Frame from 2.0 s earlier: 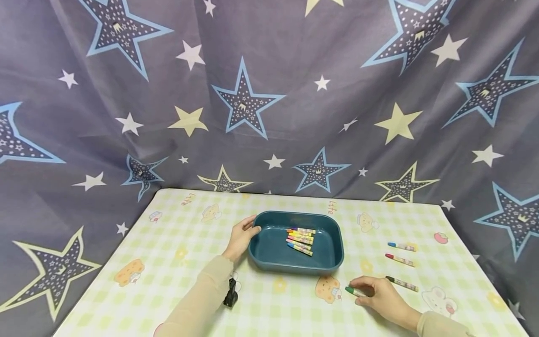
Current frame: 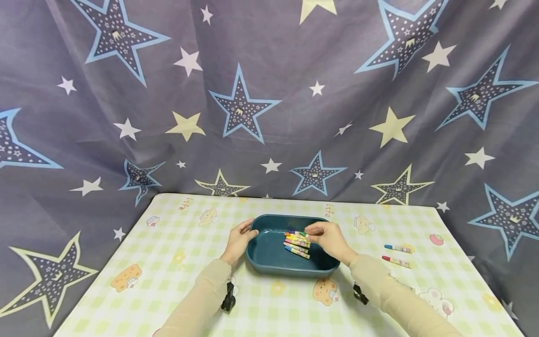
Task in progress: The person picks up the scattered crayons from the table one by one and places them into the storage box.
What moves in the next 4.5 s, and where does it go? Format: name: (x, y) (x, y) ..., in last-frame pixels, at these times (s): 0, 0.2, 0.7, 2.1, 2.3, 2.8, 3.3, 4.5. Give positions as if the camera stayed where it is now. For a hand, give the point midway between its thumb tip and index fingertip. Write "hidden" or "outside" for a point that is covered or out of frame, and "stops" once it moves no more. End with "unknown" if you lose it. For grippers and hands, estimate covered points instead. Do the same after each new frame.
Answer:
green crayon: (307, 235) (300, 238) (296, 251) hidden hidden hidden hidden hidden
blue crayon: (398, 248) (398, 248) (398, 248) (398, 248) (398, 248) (398, 248) (397, 248) (390, 240)
right hand: (298, 233) (290, 237) (281, 246) (293, 231) (310, 227) (374, 226) (387, 241) (383, 238)

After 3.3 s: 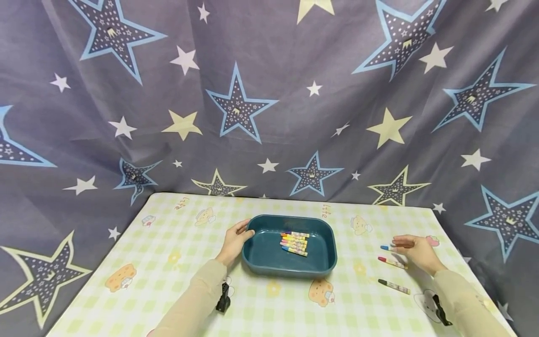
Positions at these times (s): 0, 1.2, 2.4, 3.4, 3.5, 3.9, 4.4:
blue crayon: (393, 249) (387, 241) (298, 237) (291, 250) (292, 249) (291, 267) (291, 267)
right hand: (383, 241) (379, 239) (291, 234) (286, 248) (286, 247) (286, 246) (284, 237)

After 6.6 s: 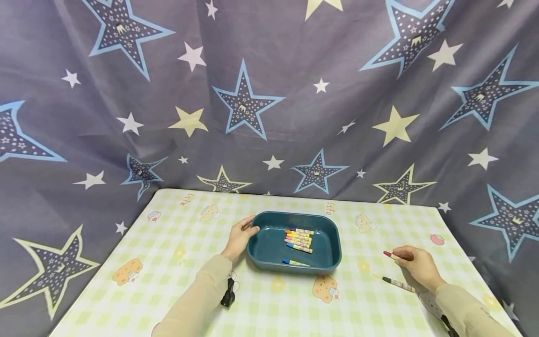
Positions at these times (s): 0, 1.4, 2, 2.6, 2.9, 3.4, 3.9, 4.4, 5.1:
red crayon: (397, 257) (344, 224) (304, 238) (298, 250) (296, 253) (297, 260) stops
right hand: (384, 254) (334, 221) (297, 239) (289, 247) (287, 250) (287, 248) (291, 233) (331, 234) (379, 269)

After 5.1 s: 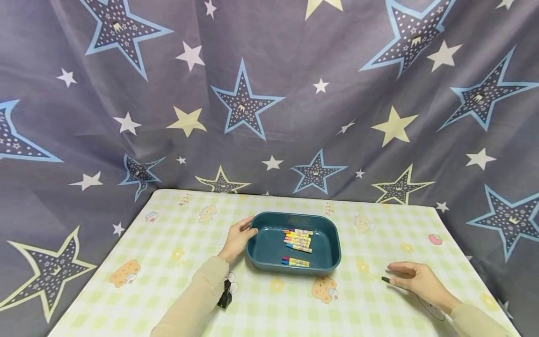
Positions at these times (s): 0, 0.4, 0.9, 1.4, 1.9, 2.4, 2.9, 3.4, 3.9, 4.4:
black crayon: (394, 283) (396, 283) (395, 278) (388, 266) (351, 247) (321, 238) (300, 241) (296, 250) (297, 256) (297, 256)
right hand: (379, 269) (382, 277) (382, 274) (376, 262) (340, 242) (311, 236) (292, 237) (288, 246) (287, 248) (287, 232)

